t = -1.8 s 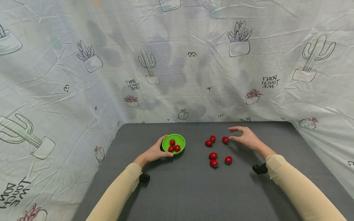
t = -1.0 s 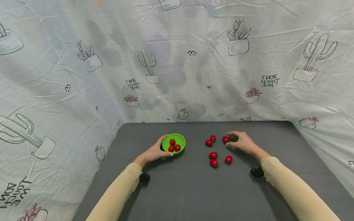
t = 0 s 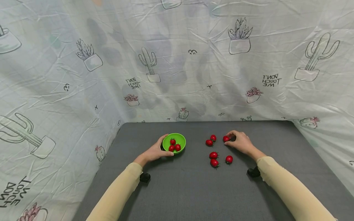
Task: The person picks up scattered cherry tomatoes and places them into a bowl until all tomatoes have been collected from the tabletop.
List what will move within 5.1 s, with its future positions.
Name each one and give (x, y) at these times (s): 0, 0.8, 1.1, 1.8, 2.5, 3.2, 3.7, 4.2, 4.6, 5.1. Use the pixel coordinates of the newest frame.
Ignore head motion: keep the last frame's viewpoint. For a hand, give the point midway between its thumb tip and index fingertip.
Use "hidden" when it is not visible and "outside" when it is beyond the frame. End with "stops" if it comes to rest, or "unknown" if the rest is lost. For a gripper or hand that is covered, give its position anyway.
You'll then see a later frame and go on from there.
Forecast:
red cherry tomato: (226, 139) (226, 136) (225, 132) (216, 127) (200, 123) (188, 125) (184, 127) (179, 132) (178, 134) (177, 136)
right hand: (225, 140) (225, 137) (224, 134) (215, 128) (199, 125) (186, 126) (182, 128) (177, 133) (176, 135) (175, 137)

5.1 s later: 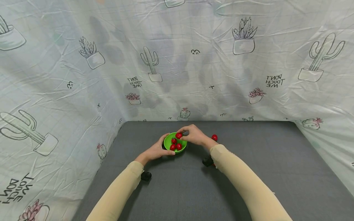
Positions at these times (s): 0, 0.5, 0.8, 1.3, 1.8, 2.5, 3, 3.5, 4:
right hand: (176, 137) (177, 137) (179, 135) (185, 130) (197, 129) (212, 133) (221, 139) (228, 144) (230, 150)

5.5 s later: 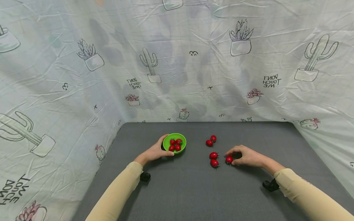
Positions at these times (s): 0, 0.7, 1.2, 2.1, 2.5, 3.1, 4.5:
red cherry tomato: (229, 160) (229, 160) (228, 154) (206, 137) (199, 135) (190, 136) (180, 140)
right hand: (228, 160) (228, 161) (227, 156) (204, 138) (197, 138) (186, 137) (177, 138)

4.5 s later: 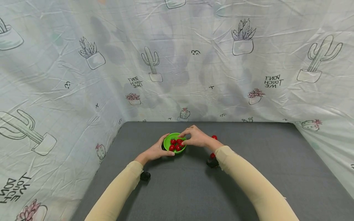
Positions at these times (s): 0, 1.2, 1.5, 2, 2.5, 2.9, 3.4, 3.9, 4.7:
right hand: (179, 141) (194, 135) (200, 134) (208, 132) (213, 131) (215, 134) (215, 139) (215, 142) (215, 142)

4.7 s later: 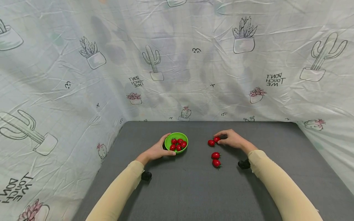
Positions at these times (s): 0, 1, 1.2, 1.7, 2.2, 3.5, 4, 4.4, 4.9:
red cherry tomato: (216, 139) (214, 133) (211, 131) (201, 128) (190, 127) (178, 132) (177, 138) stops
right hand: (215, 140) (213, 133) (210, 131) (199, 128) (188, 127) (176, 133) (177, 134) (182, 131) (193, 129)

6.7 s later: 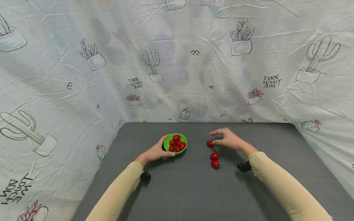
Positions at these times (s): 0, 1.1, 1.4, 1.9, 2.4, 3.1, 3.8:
red cherry tomato: (210, 144) (210, 143) (210, 144) (209, 143) (211, 144) (201, 134) (189, 134)
right hand: (210, 139) (209, 145) (209, 145) (209, 144) (210, 144) (200, 136) (187, 136)

